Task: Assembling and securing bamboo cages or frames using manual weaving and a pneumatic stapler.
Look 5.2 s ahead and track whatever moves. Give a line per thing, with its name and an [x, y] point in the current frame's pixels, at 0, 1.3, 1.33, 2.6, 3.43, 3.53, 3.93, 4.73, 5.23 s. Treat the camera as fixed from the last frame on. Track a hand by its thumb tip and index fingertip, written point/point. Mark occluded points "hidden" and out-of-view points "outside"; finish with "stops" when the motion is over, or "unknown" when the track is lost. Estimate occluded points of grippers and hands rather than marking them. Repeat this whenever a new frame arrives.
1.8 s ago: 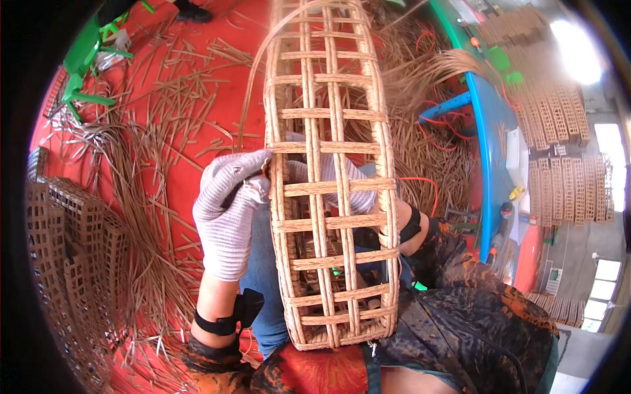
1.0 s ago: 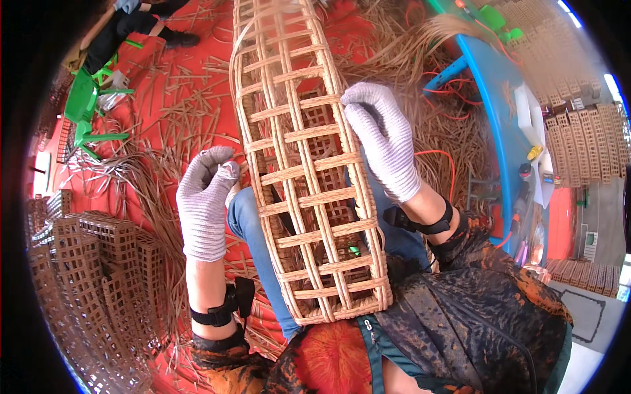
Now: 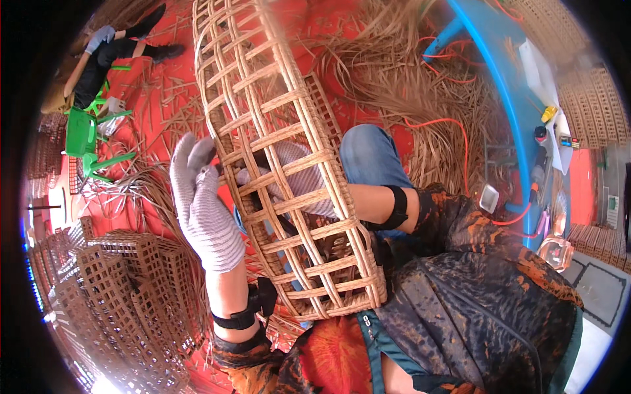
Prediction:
woven wicker lattice frame: [281, 163] [269, 167] [268, 168] [237, 154] [226, 162] [222, 161] [210, 164] [239, 169] [223, 161]
long flat tan weaving strip: [199, 64] [346, 144] [384, 158] [327, 170] [324, 104] hidden hidden hidden [264, 186]
left hand: [203, 165]/[192, 138] [218, 178]/[203, 152] [217, 177]/[203, 152] [193, 179]/[190, 161] [183, 179]/[181, 164] [185, 176]/[184, 161] [163, 193]/[167, 182] [195, 185]/[188, 165] [175, 198]/[170, 179]
right hand: [294, 193]/[275, 203] [469, 126]/[463, 118] [470, 138]/[467, 131] [457, 175]/[453, 178] [414, 106]/[402, 96] [457, 125]/[451, 121] [409, 141]/[412, 140] [260, 177]/[257, 176] [308, 186]/[303, 185]

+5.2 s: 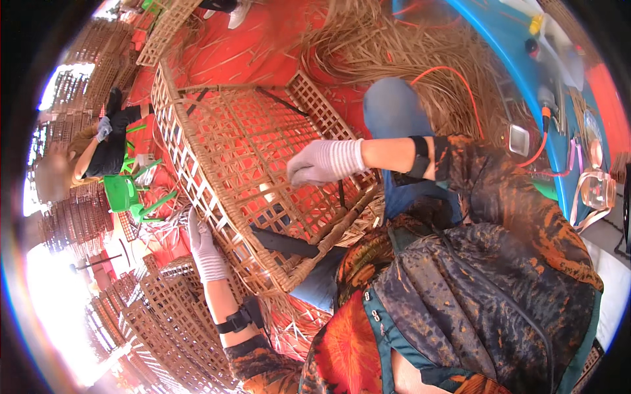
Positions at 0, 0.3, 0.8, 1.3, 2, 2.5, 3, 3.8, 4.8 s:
long flat tan weaving strip: [258, 195] [300, 168] [203, 106] [149, 131] [137, 123] [123, 134] [121, 124] [209, 93] [218, 115]
left hand: [201, 222]/[196, 207] [203, 231]/[194, 213] [205, 233]/[195, 213] [158, 170]/[163, 151] [80, 169]/[86, 153] [48, 209]/[47, 200] [72, 194]/[76, 182] [90, 243]/[92, 234] [131, 235]/[133, 232]
right hand: [295, 185]/[295, 184] [265, 117]/[265, 112] [181, 94]/[184, 95] [165, 116]/[169, 122] [193, 96]/[187, 102] [199, 98]/[198, 101] [187, 70]/[182, 62] [372, 30]/[373, 36] [398, 15]/[403, 25]

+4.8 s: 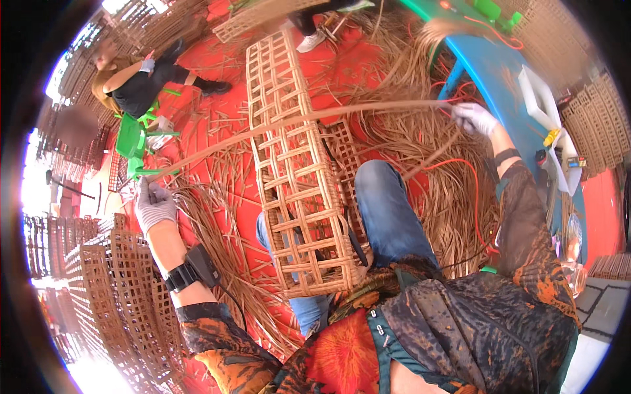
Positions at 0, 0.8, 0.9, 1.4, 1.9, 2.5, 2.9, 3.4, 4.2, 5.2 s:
woven wicker lattice frame: [301, 177] [301, 177] [319, 168] [303, 179] [273, 176] [277, 178] [269, 179] [304, 163] [345, 154] [347, 156]
long flat tan weaving strip: [301, 118] [322, 30] [346, 29] [360, 79] [384, 107] [384, 107] [373, 107] [348, 107] [304, 108] hidden
left hand: [144, 175]/[147, 174] [296, 122]/[296, 115] [269, 129]/[266, 119] [262, 114]/[267, 110] [225, 128]/[228, 119] [227, 128]/[230, 119] [223, 125]/[226, 119] [255, 116]/[257, 106] [274, 101]/[280, 103] [274, 106]/[279, 105]
right hand: [454, 109]/[454, 117] [330, 51]/[311, 64] [358, 45]/[341, 54] [366, 91]/[362, 96] [386, 120]/[381, 125] [388, 119]/[381, 126] [378, 121]/[371, 126] [309, 103]/[307, 107] [337, 107]/[324, 104] [345, 104]/[333, 100]

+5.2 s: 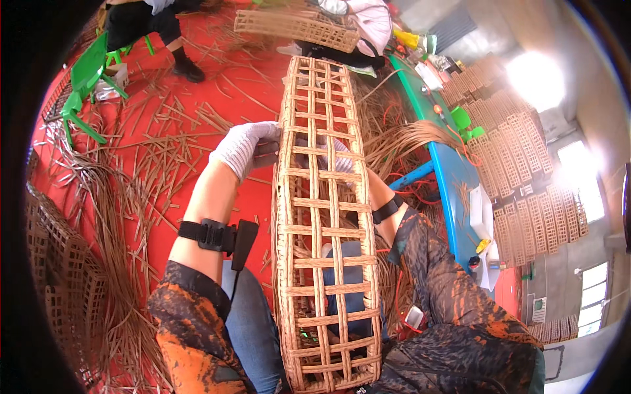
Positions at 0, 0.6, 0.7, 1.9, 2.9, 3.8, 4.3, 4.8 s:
right hand: [343, 161]/[327, 151] [346, 159]/[326, 151] [346, 160]/[326, 152] [345, 160]/[325, 150] [340, 150]/[318, 142] [329, 171]/[316, 160] stops

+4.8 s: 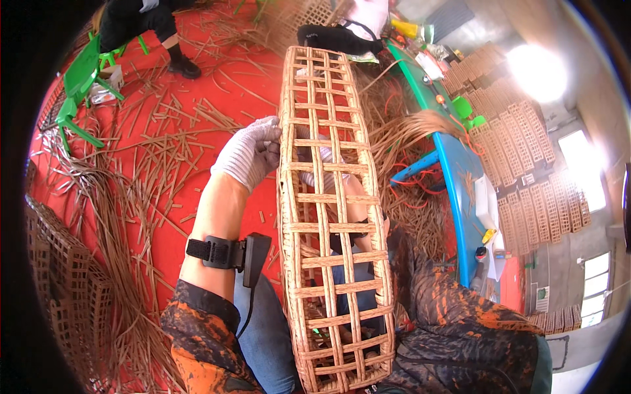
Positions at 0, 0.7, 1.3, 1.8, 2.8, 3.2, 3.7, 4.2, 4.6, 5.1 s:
woven wicker lattice frame: [328, 207] [328, 205] [319, 206] [313, 207] [286, 219] [288, 217] [290, 215] [289, 206] [280, 216] [256, 216]
long flat tan weaving strip: hidden hidden hidden hidden [285, 119] [257, 116] [281, 113] [325, 141] [346, 155] [276, 227]
left hand: [276, 126]/[275, 117] [272, 127]/[274, 120] [268, 122]/[272, 110] [267, 116]/[272, 108] [265, 106]/[261, 110] [245, 97]/[243, 97] [268, 107]/[270, 103] [270, 122]/[257, 96] [255, 165]/[240, 132] [241, 154]/[236, 145]
right hand: [329, 171]/[315, 157] [354, 191]/[336, 172] [316, 164]/[307, 151] [312, 167]/[305, 157] [320, 114]/[322, 111] unknown

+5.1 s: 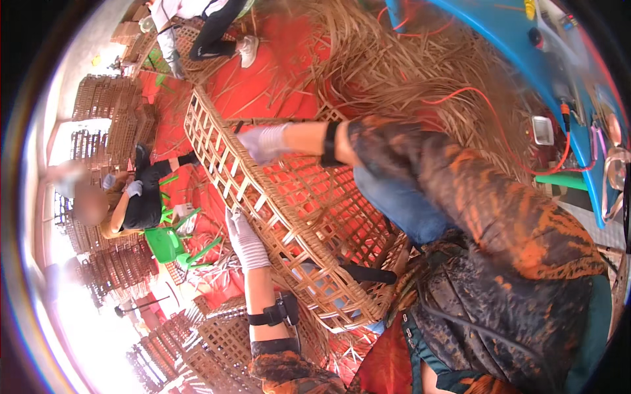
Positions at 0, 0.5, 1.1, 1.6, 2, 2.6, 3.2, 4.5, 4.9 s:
woven wicker lattice frame: [286, 217] [284, 211] [281, 215] [281, 222] [295, 202] [281, 230] [289, 224] [301, 202] [288, 204]
long flat tan weaving strip: [311, 202] [347, 119] [306, 208] [302, 211] [341, 80] [281, 130] [257, 140] [300, 181] [300, 181]
left hand: [235, 214]/[235, 203] [230, 225]/[231, 214] [231, 225]/[231, 215] [229, 229]/[229, 219] [226, 229]/[229, 220] [223, 238]/[226, 230] [226, 239]/[230, 231] [218, 213]/[219, 212] [269, 225]/[236, 215]
right hand: [236, 166]/[230, 159] [482, 69]/[484, 67] [239, 180]/[238, 176] [233, 176]/[238, 181] [436, 34]/[438, 36] [347, 76]/[340, 69] [292, 105]/[289, 110] [336, 132]/[342, 130] [384, 160]/[387, 155]

